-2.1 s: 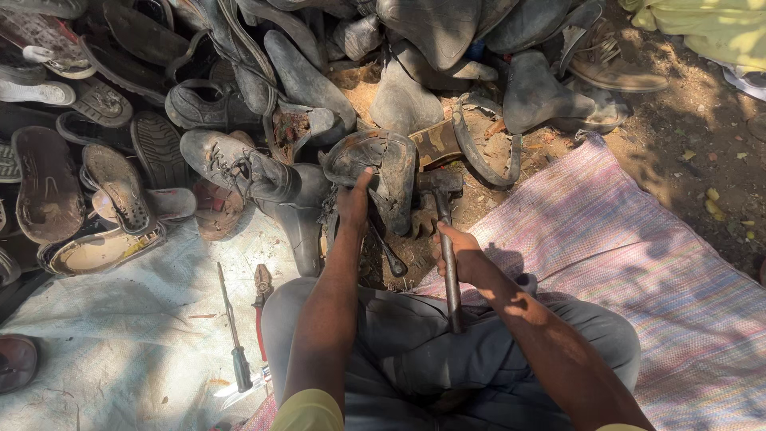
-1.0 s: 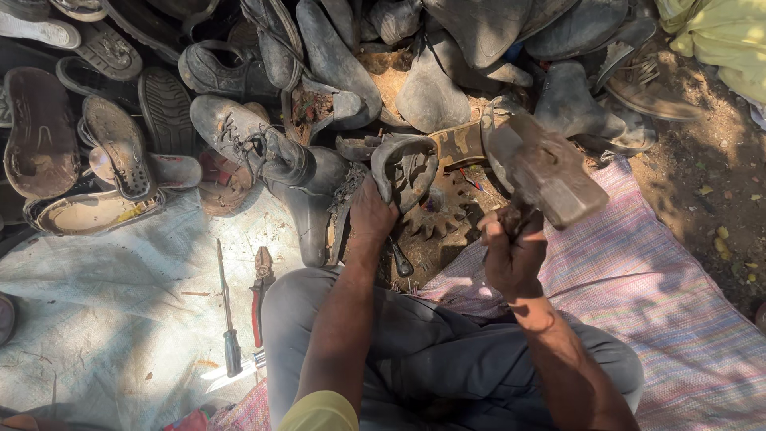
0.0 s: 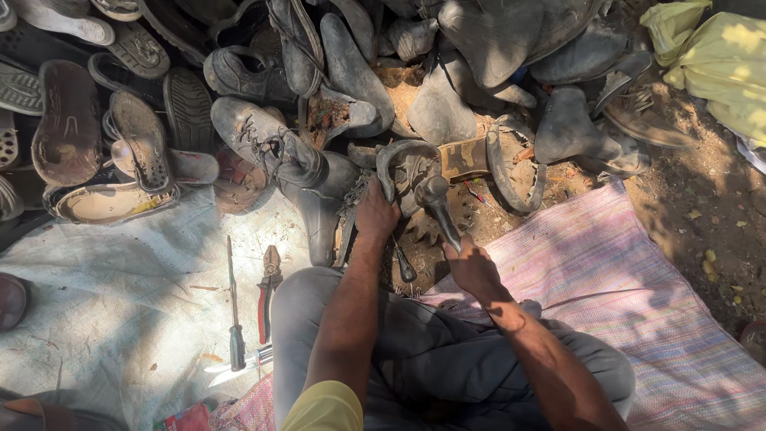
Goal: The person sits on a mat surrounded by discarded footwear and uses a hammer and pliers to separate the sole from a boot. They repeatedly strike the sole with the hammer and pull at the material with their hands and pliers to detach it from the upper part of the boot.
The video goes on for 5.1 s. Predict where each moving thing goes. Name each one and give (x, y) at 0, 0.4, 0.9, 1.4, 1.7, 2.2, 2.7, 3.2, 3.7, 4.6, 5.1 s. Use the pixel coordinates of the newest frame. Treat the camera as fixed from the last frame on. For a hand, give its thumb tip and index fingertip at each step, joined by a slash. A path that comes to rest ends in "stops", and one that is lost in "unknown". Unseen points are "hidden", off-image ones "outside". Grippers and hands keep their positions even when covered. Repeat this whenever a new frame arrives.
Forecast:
metal hammer: (448, 225) (648, 201) (476, 233) (478, 221) (495, 234) (487, 214) (492, 220) (631, 221) (502, 192) (695, 173) (493, 226)
left hand: (392, 202)/(372, 172) (395, 201)/(374, 172) (388, 195)/(374, 174) (388, 193)/(371, 165) (389, 201)/(374, 169) (365, 178)/(361, 180) (375, 179)/(370, 181) stops
right hand: (448, 248)/(461, 250) (575, 240)/(558, 223) (471, 251)/(478, 263) (471, 240)/(485, 236) (490, 243)/(497, 258) (481, 245)/(489, 258) (477, 229)/(487, 233) (562, 243)/(555, 228) (498, 216)/(499, 236) (629, 200)/(607, 190) (489, 229)/(496, 249)

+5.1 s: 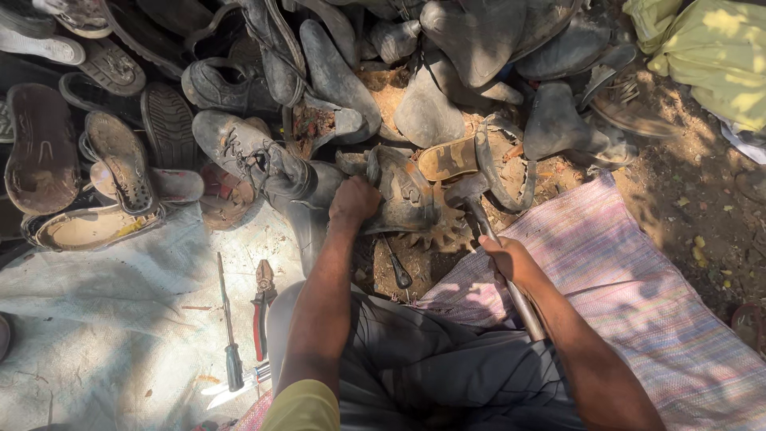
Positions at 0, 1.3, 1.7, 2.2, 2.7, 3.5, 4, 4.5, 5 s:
metal hammer: (487, 230) (470, 247) stops
worn dark saddle-shaped sole: (399, 190) (401, 273) (399, 274) (397, 270) (397, 273) (395, 279) (402, 276) (386, 272) (380, 260)
left hand: (369, 190)/(362, 192) (406, 227)/(384, 237) (405, 223)/(385, 247) (406, 226)/(395, 234) (398, 237)/(406, 231) (409, 234)/(399, 237) (419, 234)/(399, 242) (402, 220)/(384, 222) (384, 204)/(375, 206)
right hand: (483, 233)/(491, 253) (427, 239)/(420, 247) (423, 228)/(413, 239) (428, 233)/(419, 233) (424, 227)/(414, 228) (427, 243)/(426, 232) (428, 227)/(420, 226) (386, 269)/(408, 235) (398, 248)/(400, 247)

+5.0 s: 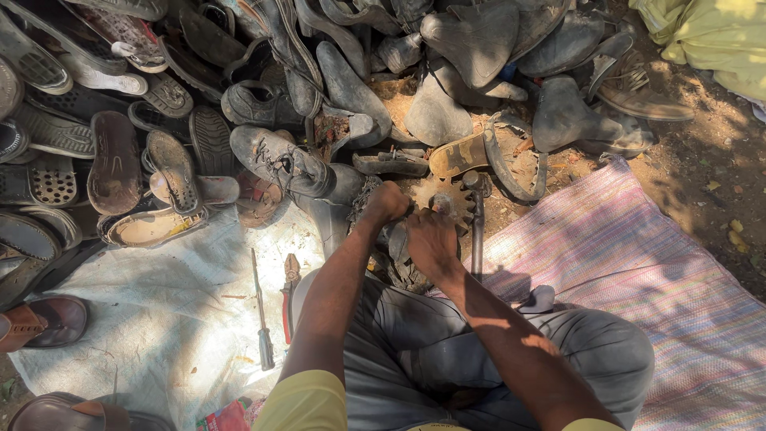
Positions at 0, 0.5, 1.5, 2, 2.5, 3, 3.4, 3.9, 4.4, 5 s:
worn dark saddle-shaped sole: (401, 245) (401, 240) (418, 241) (421, 242) (405, 190) (424, 199) (434, 211) (435, 222) (460, 210) (452, 218)
wide grey torn flap: hidden (420, 232) (427, 223) (426, 254) (548, 226) (538, 213) (618, 123) stops
left hand: (404, 196)/(396, 200) (393, 195)/(384, 208) (420, 199)/(404, 218) (415, 200)/(396, 213) (364, 165)/(355, 183) (396, 173)/(381, 184) (417, 184)/(400, 187) (425, 188)/(405, 194) (436, 200)/(420, 210) (431, 193)/(414, 215)
right hand: (413, 229)/(416, 228) (419, 253)/(425, 255) (402, 249)/(420, 246) (453, 300)/(456, 292) (581, 219)/(575, 229) (565, 200)/(559, 201) (461, 233)/(448, 213) (442, 241)/(429, 235) (433, 238)/(441, 232) (444, 224)/(458, 222)

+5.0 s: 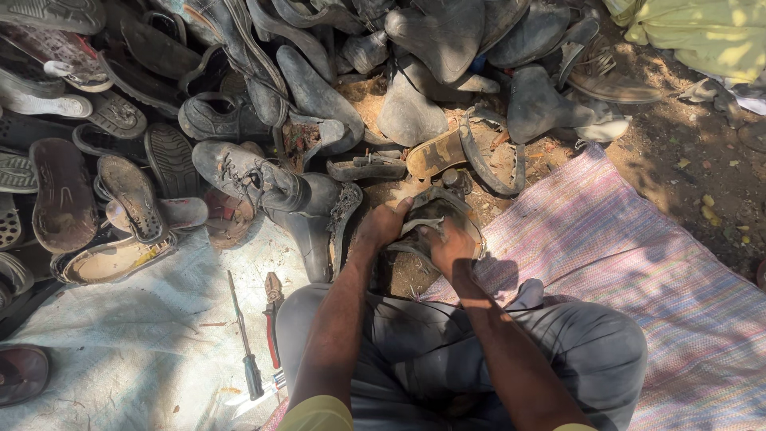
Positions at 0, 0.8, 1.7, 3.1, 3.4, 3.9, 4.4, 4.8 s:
metal hammer: hidden (461, 227) (487, 169) (479, 169) (503, 189) (430, 184) (413, 216) (426, 223)
worn dark saddle-shaped sole: (433, 220) (413, 169) (396, 177) (388, 176) (388, 175) (381, 172) (383, 160) (399, 168)
left hand: (410, 197)/(394, 220) (399, 193)/(386, 182) (380, 209)/(360, 201) (377, 211)/(355, 200) (377, 210)/(356, 201) (376, 200)/(351, 187) (379, 186)/(363, 193) (391, 180)/(365, 167)
right hand: (425, 227)/(439, 224) (464, 230)/(483, 217) (476, 208)/(484, 199) (477, 221)/(485, 216) (471, 204)/(479, 198) (439, 219)/(453, 228) (428, 243)/(442, 244) (436, 252)/(450, 256)

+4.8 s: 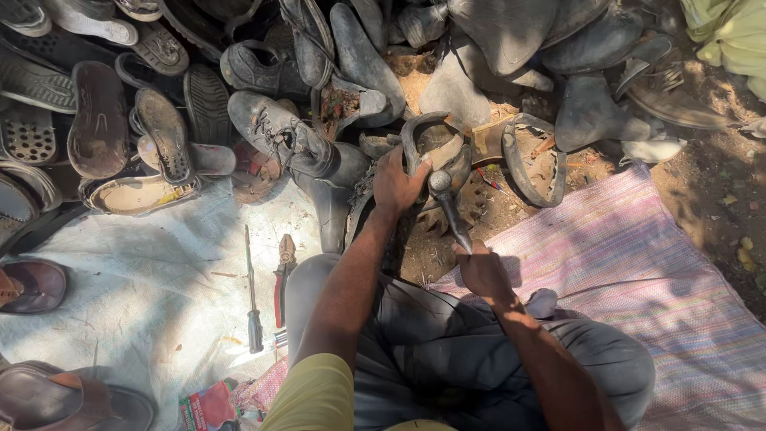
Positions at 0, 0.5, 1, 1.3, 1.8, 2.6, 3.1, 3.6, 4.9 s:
metal hammer: (454, 215) (461, 213) (454, 212) (498, 195) (453, 206) (500, 229) stops
worn dark saddle-shaped sole: (436, 152) (430, 156) (426, 151) (415, 150) (416, 154) (437, 185) (434, 182) (431, 184) (466, 173)
left hand: (425, 164)/(401, 144) (408, 150)/(403, 138) (409, 151)/(398, 137) (402, 150)/(384, 135) (400, 149)/(381, 137) (416, 160)/(411, 152) (415, 151)/(411, 141) (408, 153)/(401, 153) (447, 180)/(430, 171)
right hand: (456, 246)/(468, 252) (461, 242)/(467, 260) (460, 243)/(476, 251) (490, 230)/(488, 247) (462, 231)/(480, 232) (461, 227)/(461, 204) (447, 221)/(440, 213) (443, 225)/(442, 206) (481, 165)/(489, 163)

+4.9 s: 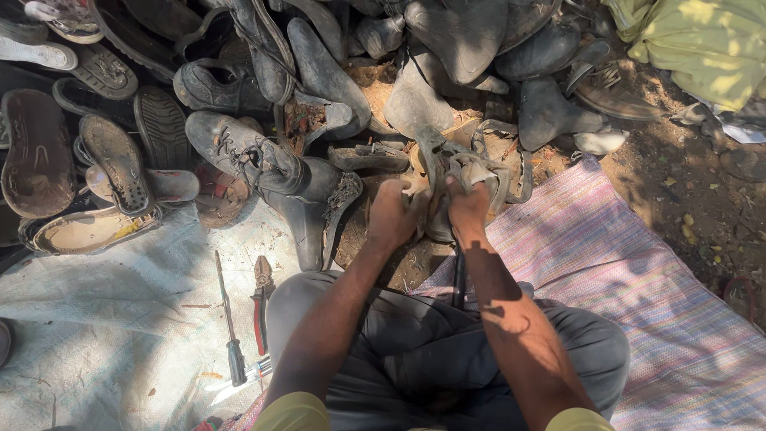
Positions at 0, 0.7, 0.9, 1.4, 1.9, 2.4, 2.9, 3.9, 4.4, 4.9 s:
worn dark saddle-shaped sole: (440, 186) (440, 206) (456, 198) (429, 198) (412, 190) (417, 179) (438, 187) (446, 212) (471, 184) (455, 211)
narrow grey torn scrap: hidden hidden hidden (452, 212) (455, 222) (556, 218) outside (754, 170) stops
left hand: (423, 195)/(405, 186) (414, 189)/(410, 191) (428, 210)/(423, 186) (395, 176)/(392, 180) (391, 186)/(383, 179) (393, 177)/(380, 172) (414, 182)/(400, 167) (404, 187)/(416, 196) (344, 178)/(353, 180) (396, 200)/(405, 196)
right hand: (455, 176)/(462, 173) (435, 200)/(433, 202) (435, 199)/(437, 210) (427, 211)/(425, 214) (438, 208)/(442, 219) (531, 228)/(533, 219) (723, 191)/(709, 188) (482, 226)/(477, 208) (499, 224)/(494, 209) (495, 219)/(495, 209)

